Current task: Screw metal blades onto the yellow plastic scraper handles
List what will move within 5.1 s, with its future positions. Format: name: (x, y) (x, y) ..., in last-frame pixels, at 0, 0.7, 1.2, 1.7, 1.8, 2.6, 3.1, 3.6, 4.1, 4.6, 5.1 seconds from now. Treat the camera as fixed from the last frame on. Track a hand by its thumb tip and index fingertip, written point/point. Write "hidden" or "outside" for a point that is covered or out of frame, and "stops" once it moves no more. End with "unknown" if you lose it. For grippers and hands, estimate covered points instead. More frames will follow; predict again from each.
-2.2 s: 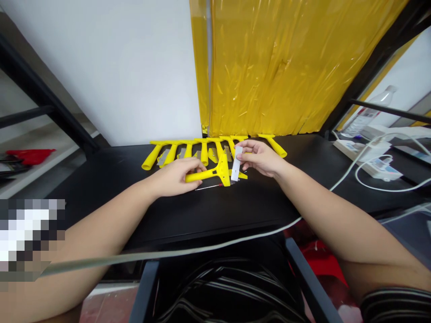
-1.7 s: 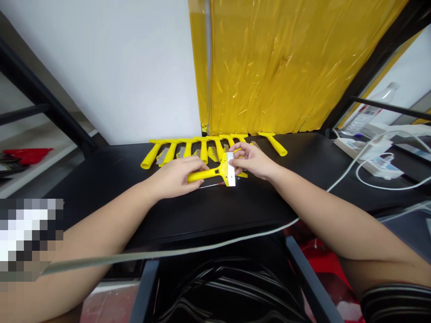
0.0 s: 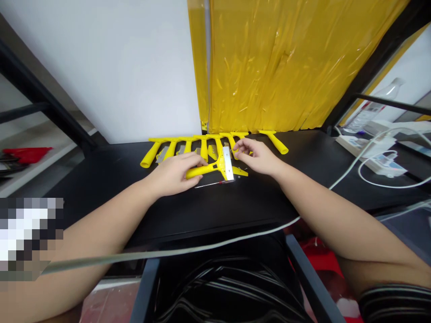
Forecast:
yellow plastic clamp plate: (240, 171) (234, 169) (240, 154) (233, 161) (229, 165) (228, 168) (228, 172) (226, 171) (223, 171) stops
left hand: (200, 176)/(205, 168) (198, 176)/(202, 168) (197, 177)/(203, 168) (199, 178)/(204, 171) (200, 178)/(205, 170) (202, 179)/(209, 170) (210, 178)/(229, 170) (215, 176)/(228, 172) (210, 177)/(221, 175) stops
right hand: (234, 157)/(234, 152) (235, 169)/(236, 167) (237, 152)/(243, 148) (232, 162)/(239, 150) (229, 165)/(236, 152) (225, 165)/(229, 150) (225, 167)/(228, 153) (227, 159)/(232, 151) (241, 167)/(233, 167) (236, 161)/(235, 163) (238, 167)/(239, 166)

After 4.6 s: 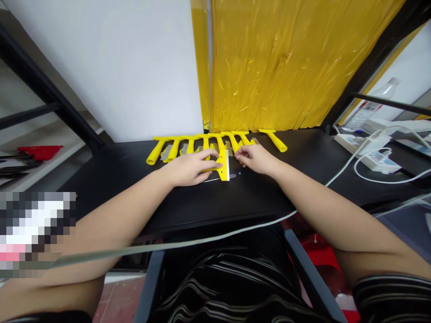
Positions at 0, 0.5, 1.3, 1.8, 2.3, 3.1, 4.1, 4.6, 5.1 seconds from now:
yellow plastic scraper handle: (209, 167) (208, 166) (208, 167) (214, 172) (204, 164) (207, 164) (207, 155) stops
metal scraper blade: (228, 165) (228, 165) (228, 165) (233, 171) (223, 159) hidden (224, 150) stops
yellow plastic clamp plate: (223, 165) (223, 165) (223, 166) (228, 171) (219, 161) (220, 162) (220, 151) stops
left hand: (210, 172)/(220, 168) (210, 171)/(221, 168) (210, 172)/(220, 168) (214, 175)/(224, 171) (206, 167)/(216, 162) (208, 168)/(219, 164) (208, 163)/(218, 160) stops
right hand: (237, 158)/(236, 160) (238, 164)/(239, 163) (232, 156)/(233, 155) (225, 163)/(231, 152) (232, 167)/(229, 168) (222, 167)/(221, 166) unknown

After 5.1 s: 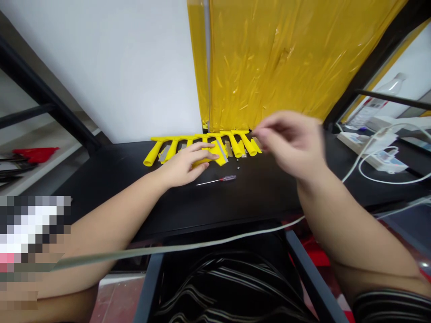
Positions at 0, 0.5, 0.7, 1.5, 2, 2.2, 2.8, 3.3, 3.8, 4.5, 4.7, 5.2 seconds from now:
yellow plastic scraper handle: (203, 159) (191, 169) (189, 167) (188, 166) (196, 172) (197, 172) (193, 170) stops
metal scraper blade: (222, 150) (217, 140) (215, 136) (214, 139) (219, 142) (220, 143) (217, 140) hidden hidden hidden hidden hidden
yellow plastic clamp plate: (218, 153) (214, 145) (212, 143) (212, 144) (216, 147) (217, 148) (215, 146) (208, 144) (203, 141) stops
small screwdriver: (218, 180) (218, 180) (218, 180) (218, 180) (218, 180) (218, 180) (218, 180) (218, 180) (229, 150) stops
tiny metal screw: (237, 161) hidden hidden hidden (222, 155) (223, 154) (223, 153) hidden hidden hidden hidden hidden
left hand: (208, 163)/(216, 161) (207, 158)/(203, 147) (204, 153)/(200, 143) (203, 153)/(200, 144) (213, 158)/(207, 148) (214, 159)/(208, 150) (209, 155)/(206, 146) (204, 151)/(199, 142) stops
right hand: (243, 146)/(243, 144) (241, 160)/(238, 164) (241, 160)/(238, 164) (246, 162)/(244, 166) (222, 157)/(227, 155) (221, 157)/(227, 153) (220, 155)/(229, 153) (228, 180)/(226, 174) (239, 157)/(243, 156) (237, 157)/(242, 156) (236, 157)/(241, 156) (235, 147)/(234, 150)

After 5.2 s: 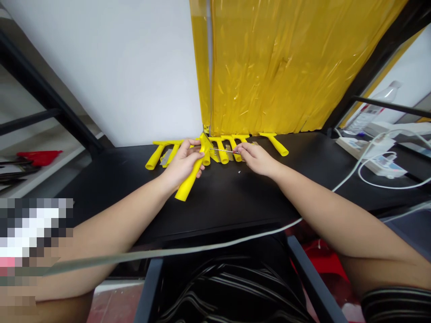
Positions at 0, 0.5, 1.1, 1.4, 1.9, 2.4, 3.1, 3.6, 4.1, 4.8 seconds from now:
yellow plastic scraper handle: (193, 171) (194, 172) (195, 172) (194, 171) (195, 171) (196, 172) (195, 172) (190, 169) (198, 180) (200, 182)
yellow plastic clamp plate: (205, 145) (206, 145) (207, 145) (206, 144) (206, 143) (207, 144) (210, 142) (207, 145) (226, 166) (226, 167)
small screwdriver: (230, 152) (230, 151) (231, 152) (231, 150) (231, 150) (232, 149) (234, 154) (238, 167) hidden hidden
tiny metal screw: (239, 171) (239, 171) (239, 171) (239, 171) (239, 171) (239, 171) (239, 171) (232, 165) (224, 157) (224, 160)
left hand: (205, 154)/(199, 146) (207, 155)/(199, 146) (208, 155)/(199, 147) (207, 154)/(198, 147) (206, 154)/(197, 146) (209, 155)/(198, 147) (210, 156)/(200, 146) (203, 153)/(200, 146) (216, 169)/(217, 162) (219, 170)/(219, 163)
right hand: (236, 151)/(235, 154) (233, 153)/(233, 153) (235, 149)/(237, 158) (233, 155)/(236, 152) (233, 151)/(237, 154) (232, 150)/(239, 160) (239, 158)/(238, 161) (240, 172)/(239, 175) (224, 161)/(224, 158) (223, 164)/(225, 159)

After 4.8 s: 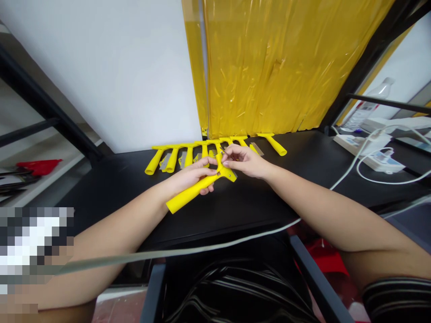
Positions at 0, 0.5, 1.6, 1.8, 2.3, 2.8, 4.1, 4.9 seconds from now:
yellow plastic scraper handle: (200, 186) (198, 183) (195, 179) (196, 179) (194, 177) (193, 175) stops
yellow plastic clamp plate: (226, 170) (219, 161) (208, 151) (208, 151) (206, 150) (203, 150) stops
left hand: (218, 172)/(218, 165) (213, 167)/(211, 160) (208, 161)/(203, 153) (209, 161)/(203, 154) (207, 160)/(202, 153) (205, 160)/(200, 152) (204, 160)/(199, 153) (206, 160)/(197, 156)
right hand: (222, 166)/(224, 162) (227, 161)/(234, 155) (230, 158)/(230, 158) (229, 158)/(232, 157) (230, 157)/(232, 155) (228, 153)/(234, 158) (229, 153)/(235, 156) (229, 152)/(242, 161)

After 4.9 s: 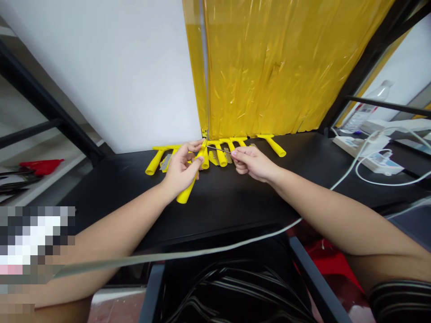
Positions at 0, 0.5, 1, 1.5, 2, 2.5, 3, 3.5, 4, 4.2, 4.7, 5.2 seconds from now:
yellow plastic scraper handle: (193, 173) (189, 169) (194, 167) (209, 165) (262, 147) (260, 148) (261, 147) (261, 148) (261, 148) (261, 147) hidden hidden
yellow plastic clamp plate: (203, 148) (193, 140) (193, 144) (192, 144) (252, 138) hidden hidden hidden hidden hidden hidden hidden
small screwdriver: (226, 152) (222, 173) (222, 179) stops
left hand: (206, 160)/(197, 157) (196, 153)/(188, 146) (198, 149)/(194, 150) (208, 153)/(202, 148) (215, 165)/(211, 159) (217, 168)/(211, 165) stops
right hand: (229, 152)/(241, 161) (224, 175)/(226, 179) (215, 171)/(218, 171) (212, 180)/(216, 176) (259, 148)/(262, 149) (255, 148)/(261, 148) (255, 149)/(261, 147) (260, 149)/(261, 146) (259, 149)/(257, 148) (258, 151)/(256, 152) (244, 151)/(247, 147) (247, 148)/(249, 142)

